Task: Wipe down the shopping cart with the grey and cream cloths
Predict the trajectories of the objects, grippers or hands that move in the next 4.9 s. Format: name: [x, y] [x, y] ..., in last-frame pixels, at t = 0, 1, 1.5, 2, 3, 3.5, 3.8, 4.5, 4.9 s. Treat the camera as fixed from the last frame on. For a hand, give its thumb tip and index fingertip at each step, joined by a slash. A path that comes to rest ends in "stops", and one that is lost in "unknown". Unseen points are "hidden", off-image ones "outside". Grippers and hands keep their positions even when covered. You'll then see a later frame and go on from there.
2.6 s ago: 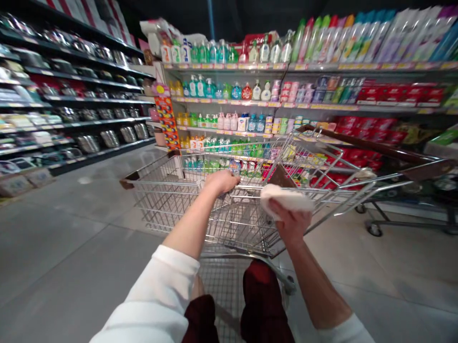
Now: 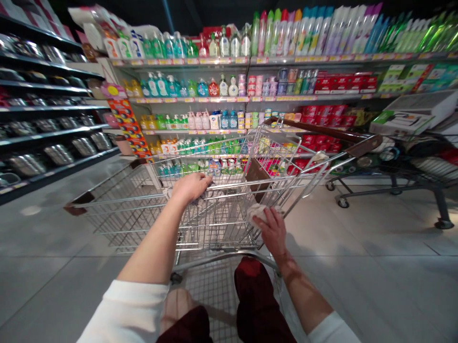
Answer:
cream cloth: [257, 213] [280, 199] [296, 202] [332, 171] [299, 175] [246, 225] [240, 243] [257, 236] [262, 252]
right hand: [267, 225]/[255, 218] [286, 214]/[278, 203] [305, 214]/[299, 200] [319, 183]/[334, 170] [287, 182]/[294, 167] [252, 230]/[247, 228] [248, 246]/[240, 244] [265, 242]/[255, 234] [270, 249]/[266, 239]

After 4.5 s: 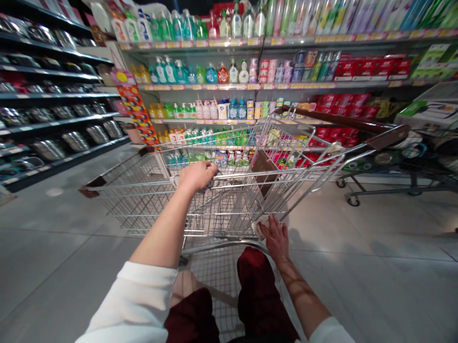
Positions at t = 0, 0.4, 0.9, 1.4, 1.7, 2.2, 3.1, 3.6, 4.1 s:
cream cloth: [260, 228] [265, 243] [285, 220] [283, 232] [268, 206] [235, 235] [230, 226] [225, 206] [226, 218]
right hand: [269, 234]/[259, 225] [273, 241]/[270, 231] [282, 217]/[286, 212] [286, 227]/[289, 222] [264, 223]/[263, 210] [241, 242]/[232, 239] [230, 235]/[223, 234] [234, 215]/[221, 208] [219, 232]/[216, 227]

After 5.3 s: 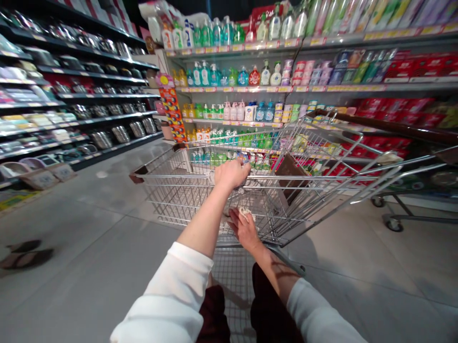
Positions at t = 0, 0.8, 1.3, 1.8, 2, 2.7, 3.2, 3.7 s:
cream cloth: [244, 213] [235, 238] [318, 182] [323, 196] [328, 199] [335, 200] stops
grey cloth: hidden [214, 180] [216, 179] [251, 174] [248, 176] [236, 234] [213, 201] [222, 234]
left hand: [248, 164]/[243, 170] [246, 165]/[242, 171] [247, 165]/[243, 171] [242, 161]/[238, 173] [229, 167]/[232, 178] [240, 243]/[245, 224] [232, 206]/[229, 191] [226, 244]/[229, 233]
right hand: [231, 224]/[228, 212] [237, 241]/[233, 241] [317, 167]/[319, 164] [323, 180]/[330, 178] [327, 182]/[333, 180] [334, 191]/[341, 186] [332, 190]/[340, 183] [333, 191]/[343, 186]

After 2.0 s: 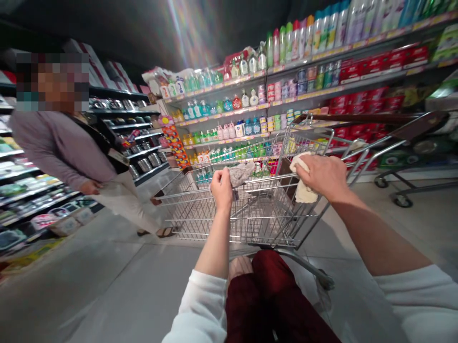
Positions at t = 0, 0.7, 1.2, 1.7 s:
grey cloth: [240, 173] [245, 229] [219, 199] [234, 234]
left hand: [225, 170]/[229, 178] [250, 236]/[251, 218] [235, 201]/[230, 190] [240, 243]/[240, 232]

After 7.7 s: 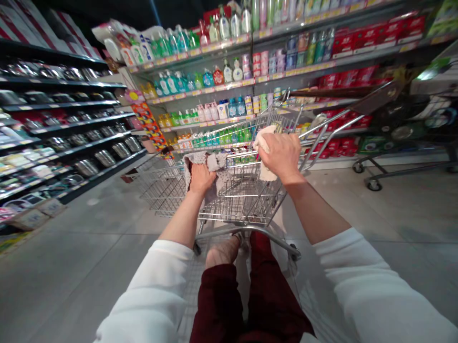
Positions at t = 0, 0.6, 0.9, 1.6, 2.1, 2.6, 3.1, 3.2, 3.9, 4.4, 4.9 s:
cream cloth: [266, 150] [271, 155] [276, 159] [278, 162] [220, 165] [221, 205] [241, 191] [239, 203] [280, 173] [264, 203] [298, 180]
grey cloth: [206, 171] [203, 174] [202, 175] [191, 182] [193, 184] stops
left hand: [213, 165]/[213, 158] [207, 167]/[213, 161] [207, 170]/[214, 170] [191, 169]/[192, 168] [202, 168]/[203, 168] [199, 173]/[202, 170] stops
right hand: [260, 145]/[264, 142] [267, 147]/[269, 140] [272, 150]/[275, 144] [271, 155]/[276, 146] [224, 187]/[213, 179] [224, 218]/[219, 217] [242, 203]/[238, 203] [241, 214]/[235, 215] [276, 189]/[268, 180] [273, 216]/[259, 208] [287, 199]/[281, 187]

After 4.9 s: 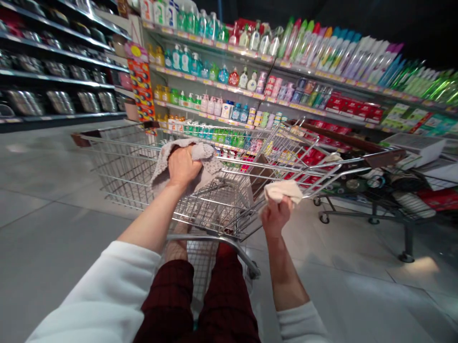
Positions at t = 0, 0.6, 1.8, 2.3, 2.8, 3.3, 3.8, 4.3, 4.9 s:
cream cloth: [283, 192] [326, 195] [259, 247] [255, 219] [238, 233] [240, 211] [233, 207] [226, 202] [214, 219]
right hand: [268, 206]/[266, 195] [306, 206]/[317, 192] [266, 237]/[267, 228] [246, 229]/[242, 227] [241, 238]/[233, 233] [234, 221]/[230, 218] unknown

